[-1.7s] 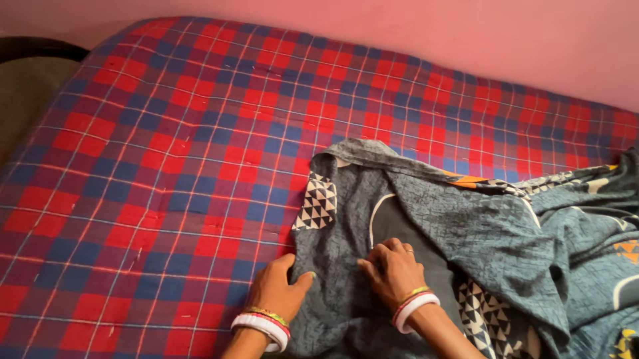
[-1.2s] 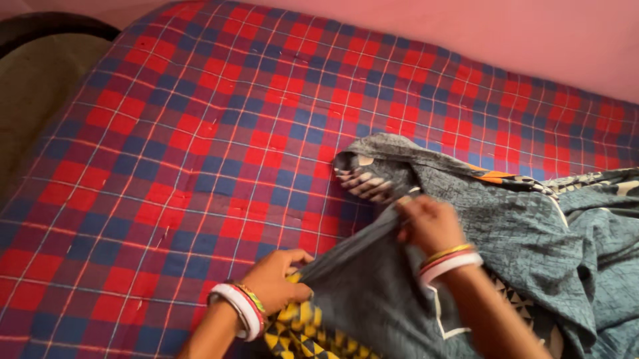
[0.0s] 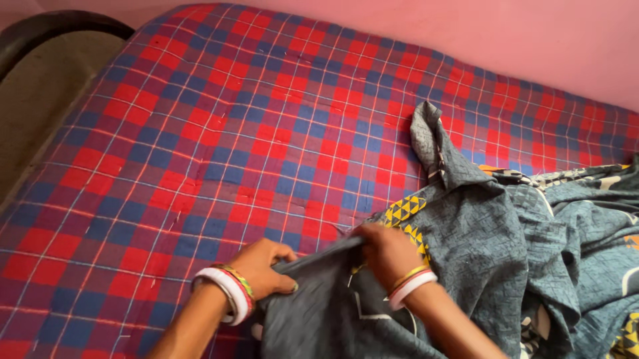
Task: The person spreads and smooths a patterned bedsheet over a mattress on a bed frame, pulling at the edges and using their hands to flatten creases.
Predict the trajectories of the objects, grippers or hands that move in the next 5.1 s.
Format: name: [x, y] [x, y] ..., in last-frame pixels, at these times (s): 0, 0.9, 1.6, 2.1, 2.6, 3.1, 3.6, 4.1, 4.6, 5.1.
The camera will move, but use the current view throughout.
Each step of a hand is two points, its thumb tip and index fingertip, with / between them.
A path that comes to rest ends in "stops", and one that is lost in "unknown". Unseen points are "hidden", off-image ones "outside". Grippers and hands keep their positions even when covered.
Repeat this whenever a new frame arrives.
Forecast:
grey bedsheet with heart patterns: [479, 259] [504, 263] [540, 277] [551, 268] [542, 275] [572, 256] [531, 257] [486, 258] [414, 243] [420, 225]
left hand: [294, 289]/[298, 272] [339, 282]/[331, 265] [392, 215]/[382, 221] [369, 286]/[359, 254] [350, 266]/[355, 258] [371, 190]/[355, 195] [347, 290]/[348, 282] [295, 302]/[287, 307] [175, 266]/[170, 277] [231, 242]/[224, 195]
right hand: [368, 248]/[356, 235] [393, 224]/[382, 220] [379, 250]/[380, 191] [434, 197]/[418, 208] [551, 162]/[535, 165] outside/[620, 61] [586, 37]/[567, 45] [468, 91]/[462, 98] [310, 16]/[300, 28] [287, 166]/[304, 114]

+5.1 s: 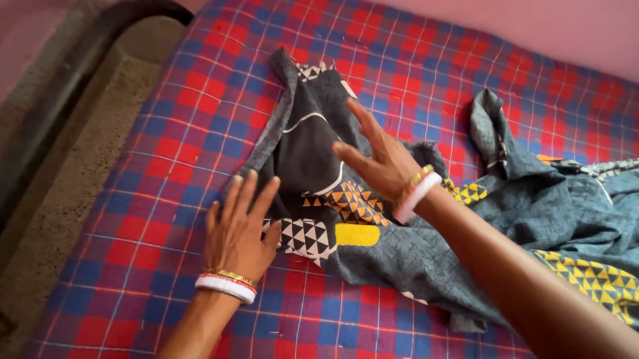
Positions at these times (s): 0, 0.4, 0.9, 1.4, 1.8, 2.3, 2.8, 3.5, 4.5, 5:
grey bedsheet with heart patterns: [469, 214] [468, 223] [470, 227] [472, 195] [487, 204] [490, 191] [499, 229] [515, 266] [552, 286] [528, 299]
left hand: [277, 224]/[272, 179] [285, 280]/[281, 203] [246, 243]/[265, 219] [224, 182]/[229, 174] [305, 224]/[311, 185] [308, 196]/[311, 181] [271, 197]/[271, 189] [352, 296]/[354, 264] [389, 322]/[401, 304] [332, 323]/[321, 282]
right hand: [337, 152]/[353, 102] [407, 272]/[408, 198] [456, 294]/[451, 251] [478, 158]/[491, 116] [457, 259]/[481, 229] [450, 214]/[457, 201] [518, 265]/[505, 264] [494, 342]/[500, 313] outside [501, 348]/[508, 301]

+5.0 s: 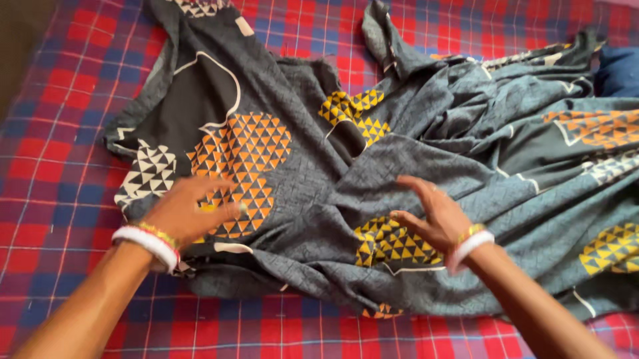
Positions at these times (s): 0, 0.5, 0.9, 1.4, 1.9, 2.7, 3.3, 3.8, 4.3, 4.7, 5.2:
grey bedsheet with heart patterns: [404, 165] [398, 179] [403, 193] [398, 189] [395, 191] [389, 177] [373, 161] [368, 153] [330, 139] [326, 130] [329, 136]
left hand: [237, 215]/[230, 187] [207, 281]/[234, 203] [216, 273]/[227, 227] [193, 251]/[183, 182] [118, 277]/[120, 260] [157, 246]/[178, 236] [190, 182]/[181, 132] [185, 138]/[167, 129] [173, 125]/[128, 105] [173, 114]/[143, 113] [176, 114]/[139, 110]
right hand: [393, 215]/[397, 176] [452, 247]/[426, 224] [459, 247]/[462, 245] [417, 230]/[430, 179] [509, 236]/[488, 223] [352, 242]/[344, 179] [307, 202]/[307, 141] [310, 206]/[315, 130] [295, 122]/[316, 96] [285, 103]/[295, 25] [275, 110]/[293, 81]

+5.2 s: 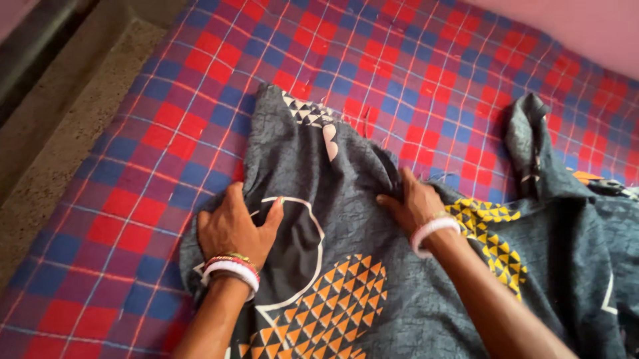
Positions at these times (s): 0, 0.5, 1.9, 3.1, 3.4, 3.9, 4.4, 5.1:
grey bedsheet with heart patterns: [454, 269] [460, 258] [477, 186] [481, 232] [492, 244] [486, 229] [481, 231] [509, 273]
left hand: [279, 200]/[240, 186] [284, 191]/[266, 186] [349, 259]/[338, 228] [169, 294]/[178, 255] [210, 311]/[199, 233] [278, 268]/[275, 225] [280, 271]/[273, 228] outside/[320, 353]
right hand: [377, 201]/[401, 168] [448, 226]/[456, 209] [407, 265]/[422, 213] [449, 304]/[460, 250] [447, 290]/[459, 240] [386, 297]/[406, 226] [386, 296]/[403, 230] [529, 337]/[533, 297]

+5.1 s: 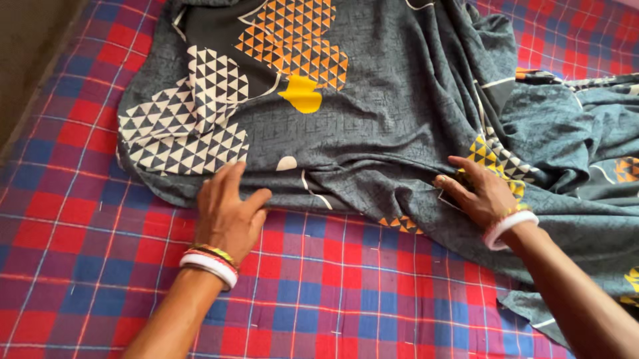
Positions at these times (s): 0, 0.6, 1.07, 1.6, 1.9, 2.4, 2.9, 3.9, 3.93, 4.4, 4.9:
grey bedsheet with heart patterns: [409, 125] [417, 127] [436, 130] [434, 123] [437, 121] [430, 124] [432, 110] [435, 126] [434, 127] [444, 128] [439, 136]
left hand: [267, 214]/[267, 194] [207, 190]/[207, 191] [275, 199]/[295, 159] [262, 159]/[269, 150] [243, 175]/[252, 169] [252, 192]/[265, 152] [251, 149]/[257, 144] [288, 208]/[282, 182] [289, 206]/[285, 180] [291, 177]/[292, 163] [294, 191]/[291, 182]
right hand: [436, 185]/[446, 162] [500, 174]/[501, 165] [455, 189]/[470, 154] [462, 193]/[456, 195] [520, 157]/[511, 158] [411, 233]/[419, 199] [453, 154]/[446, 154] [419, 229]/[413, 212] [422, 222]/[416, 209] [458, 176]/[444, 187] [467, 180]/[456, 183]

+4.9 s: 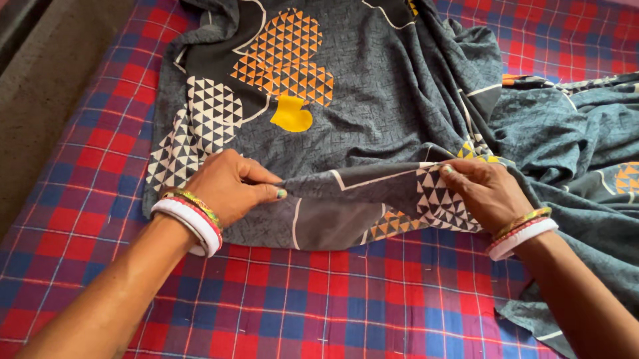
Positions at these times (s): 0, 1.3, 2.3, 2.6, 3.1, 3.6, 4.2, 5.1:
grey bedsheet with heart patterns: [409, 135] [407, 130] [403, 163] [393, 152] [382, 135] [366, 130] [351, 104] [342, 90]
left hand: [277, 194]/[276, 186] [321, 153]/[323, 149] [216, 232]/[198, 203] [216, 223]/[206, 174] [210, 148]/[164, 130] [192, 171]/[180, 160] [238, 150]/[233, 122] [236, 144]/[228, 121]
right hand: [444, 173]/[436, 178] [407, 170]/[402, 147] [354, 228]/[364, 202] [336, 197]/[346, 147] [334, 188]/[341, 138] [324, 158]/[343, 132] [333, 136]/[346, 113] [340, 112]/[362, 96]

